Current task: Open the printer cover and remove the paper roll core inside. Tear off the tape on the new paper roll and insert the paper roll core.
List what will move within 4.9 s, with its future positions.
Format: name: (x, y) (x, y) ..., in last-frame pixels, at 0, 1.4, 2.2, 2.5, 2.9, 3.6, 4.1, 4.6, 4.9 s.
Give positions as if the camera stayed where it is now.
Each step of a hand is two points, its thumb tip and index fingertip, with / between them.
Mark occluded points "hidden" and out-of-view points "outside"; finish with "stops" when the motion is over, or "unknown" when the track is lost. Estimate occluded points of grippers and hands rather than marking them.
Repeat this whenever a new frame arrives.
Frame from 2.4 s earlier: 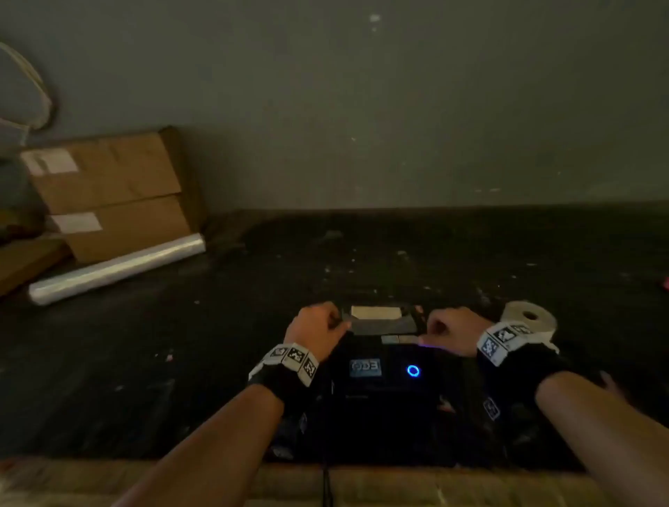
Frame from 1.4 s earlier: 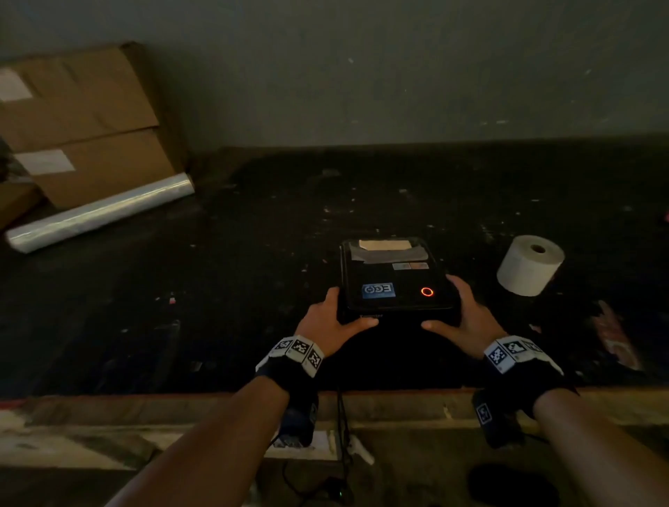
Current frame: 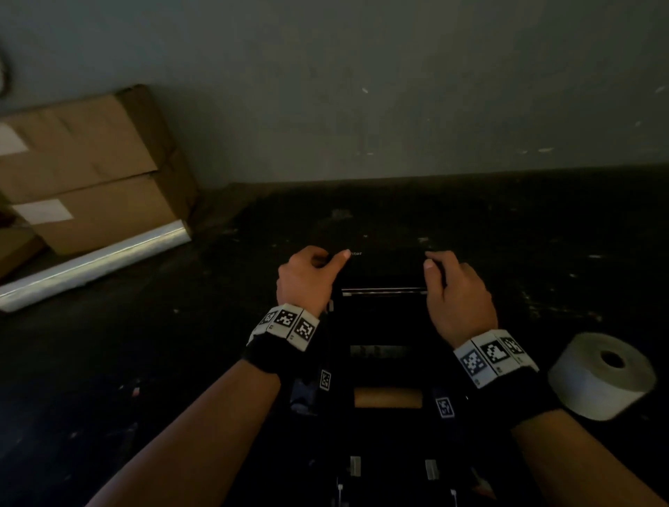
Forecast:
brown cardboard core: (388, 397) (385, 365) (640, 399) (606, 421) (591, 406) (559, 424) (553, 451) stops
black roll spindle: (428, 397) (433, 367) outside outside outside outside outside hidden hidden
black spindle end guide: (348, 397) (346, 347) (524, 355) hidden hidden hidden hidden hidden hidden
left hand: (345, 249)/(331, 251) (358, 337)/(362, 347) (544, 361)/(523, 358) (517, 407)/(502, 402) (503, 388)/(479, 385) (541, 438)/(527, 418) (534, 462)/(519, 438) (568, 385)/(566, 357) (558, 375)/(567, 360)
right hand: (428, 260)/(427, 252) (439, 376)/(423, 335) outside outside outside/(666, 410) outside outside (600, 365)/(611, 331) (584, 380)/(579, 328)

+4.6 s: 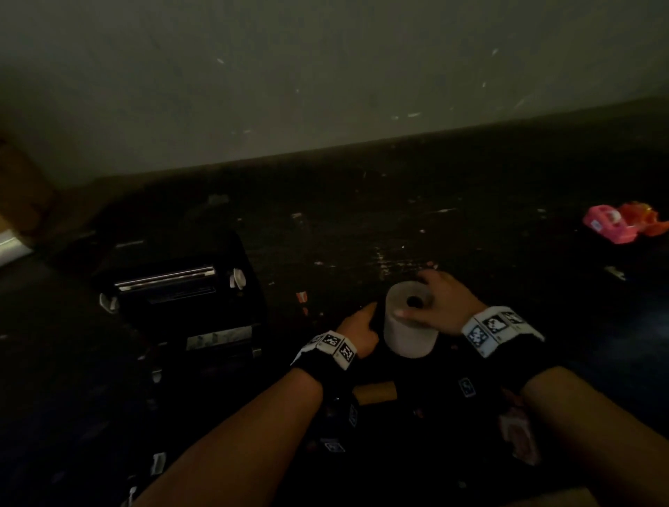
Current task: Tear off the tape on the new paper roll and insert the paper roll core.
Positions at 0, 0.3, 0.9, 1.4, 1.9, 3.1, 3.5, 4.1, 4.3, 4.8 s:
white paper roll: (411, 320) (409, 322) (424, 286) (409, 279) (406, 281) (404, 292) (399, 316) (395, 316) (392, 314) (384, 319)
small white tape piece: hidden hidden hidden hidden hidden (424, 275) (411, 293) (410, 297) (420, 304) (459, 331)
left hand: (381, 333)/(388, 307) (377, 325)/(390, 310) (411, 266)/(389, 251) (403, 256)/(391, 246) (401, 257)/(388, 246) (394, 270)/(386, 266) (393, 292)/(387, 293) (396, 303)/(382, 286) (390, 301)/(380, 285) (383, 305)/(375, 291)
right hand: (393, 311)/(416, 278) (391, 326)/(398, 279) (443, 269)/(435, 256) (430, 265)/(422, 246) (431, 268)/(431, 253) (438, 260)/(438, 265) (421, 289)/(419, 267) (417, 297)/(411, 294) (431, 303)/(427, 300) (464, 331)/(460, 323)

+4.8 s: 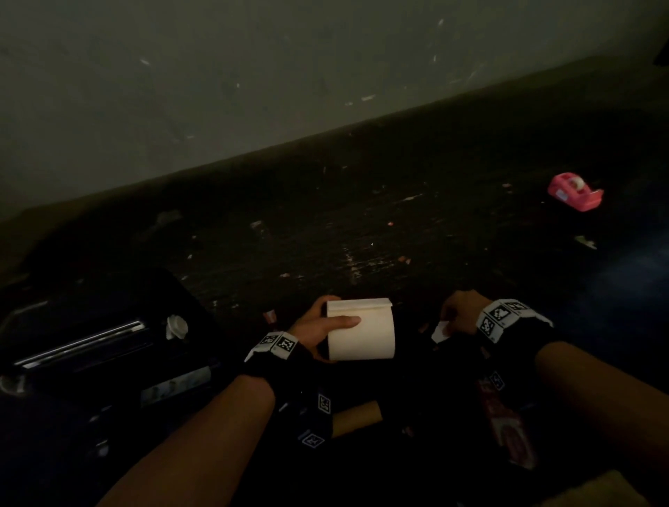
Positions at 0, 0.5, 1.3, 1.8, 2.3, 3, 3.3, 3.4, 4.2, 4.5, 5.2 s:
white paper roll: (361, 329) (364, 329) (369, 337) (371, 337) (375, 340) (367, 277) (368, 270) (376, 272) (389, 307) (384, 314) (419, 320)
black roll spindle: hidden hidden hidden (453, 368) (449, 359) (489, 269) (476, 266) (457, 267) hidden hidden hidden
left hand: (356, 318)/(346, 302) (360, 321)/(348, 297) (364, 329)/(350, 304) (361, 332)/(351, 304) (362, 338)/(357, 309) (352, 281)/(340, 240) (343, 270)/(337, 229) (351, 272)/(346, 228) (363, 318)/(353, 266) (360, 330)/(348, 274) (319, 393)/(292, 357)
right hand: (445, 332)/(440, 321) (446, 320)/(466, 311) (453, 367)/(454, 366) (446, 373)/(448, 372) (463, 372)/(463, 359) (507, 260)/(518, 243) (484, 260)/(492, 241) (461, 264)/(465, 246) (401, 289)/(410, 261) (395, 298)/(407, 269) (426, 306)/(430, 286)

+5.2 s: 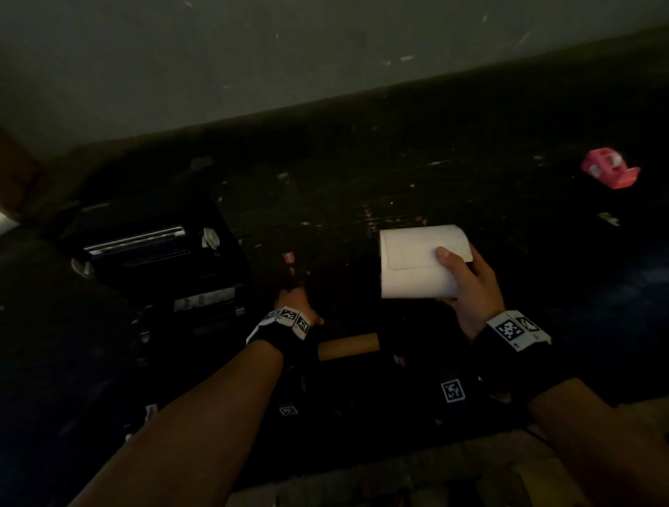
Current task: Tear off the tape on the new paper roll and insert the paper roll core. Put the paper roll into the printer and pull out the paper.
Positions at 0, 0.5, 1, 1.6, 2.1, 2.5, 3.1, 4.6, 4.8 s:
white paper roll: (423, 261) (417, 265) (405, 272) (383, 244) (277, 250) (157, 305) (95, 350) (187, 332) (187, 335)
black roll spindle: hidden hidden hidden hidden hidden hidden (142, 358) (225, 323) (225, 326)
black spindle end guide: hidden hidden hidden (314, 241) (221, 252) (89, 311) (42, 358) (138, 337) (138, 340)
left hand: (326, 323)/(305, 293) (314, 325)/(302, 316) (316, 316)/(313, 314) (309, 229)/(309, 222) (194, 223)/(220, 239) (63, 263)/(102, 267) (50, 365)/(84, 304) (159, 353)/(158, 302) (159, 356)/(158, 304)
right hand: (431, 245)/(439, 234) (425, 249)/(434, 241) (412, 257)/(422, 245) (393, 227)/(405, 217) (275, 237)/(311, 204) (154, 298)/(204, 241) (124, 322)/(121, 314) (230, 323)/(234, 319) (230, 325)/(236, 320)

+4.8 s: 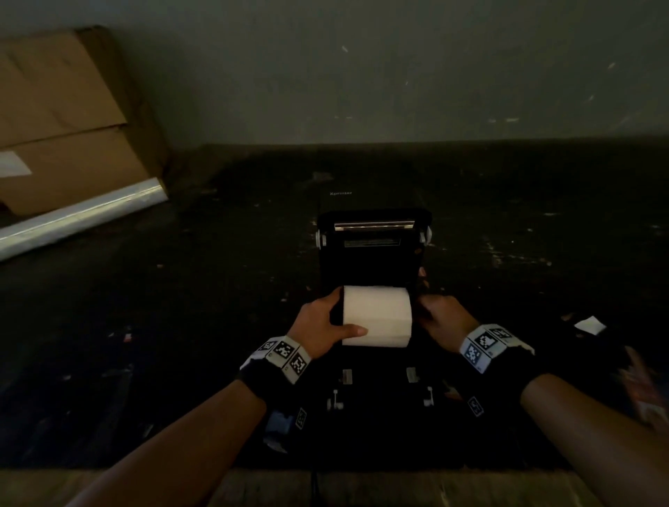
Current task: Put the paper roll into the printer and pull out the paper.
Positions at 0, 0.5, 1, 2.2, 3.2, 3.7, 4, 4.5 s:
left hand: (362, 327)/(352, 284) (364, 337)/(354, 296) (359, 334)/(344, 301) (354, 362)/(345, 364) (354, 362)/(345, 358) (355, 359)/(345, 359) (353, 366)/(343, 359) (351, 363)/(337, 356)
right hand: (417, 314)/(415, 312) (419, 320)/(417, 318) (401, 328)/(418, 340) (403, 358)/(407, 361) (406, 360)/(407, 363) (407, 361)/(410, 363) (404, 360)/(408, 364) (401, 377)/(399, 364)

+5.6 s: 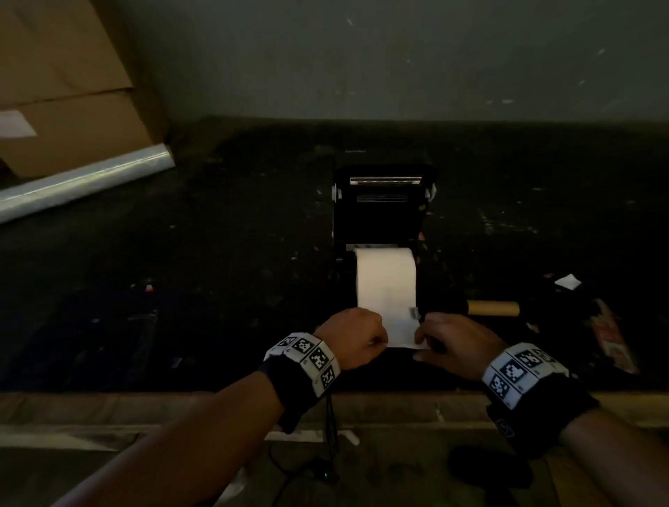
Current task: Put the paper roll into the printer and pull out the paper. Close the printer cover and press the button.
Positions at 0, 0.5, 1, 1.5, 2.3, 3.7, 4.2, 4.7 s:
black printer cover: (384, 189) (384, 189) (384, 189) (384, 186) (397, 242) (392, 281) stops
left hand: (384, 340)/(383, 342) (380, 367)/(384, 360) (372, 244)/(362, 235) (350, 151)/(327, 154) (374, 257)/(346, 220) (381, 316)/(342, 277) stops
right hand: (412, 348)/(411, 339) (426, 371)/(422, 374) (440, 259)/(434, 258) (422, 150)/(432, 155) (429, 264)/(449, 219) (422, 324)/(445, 279) stops

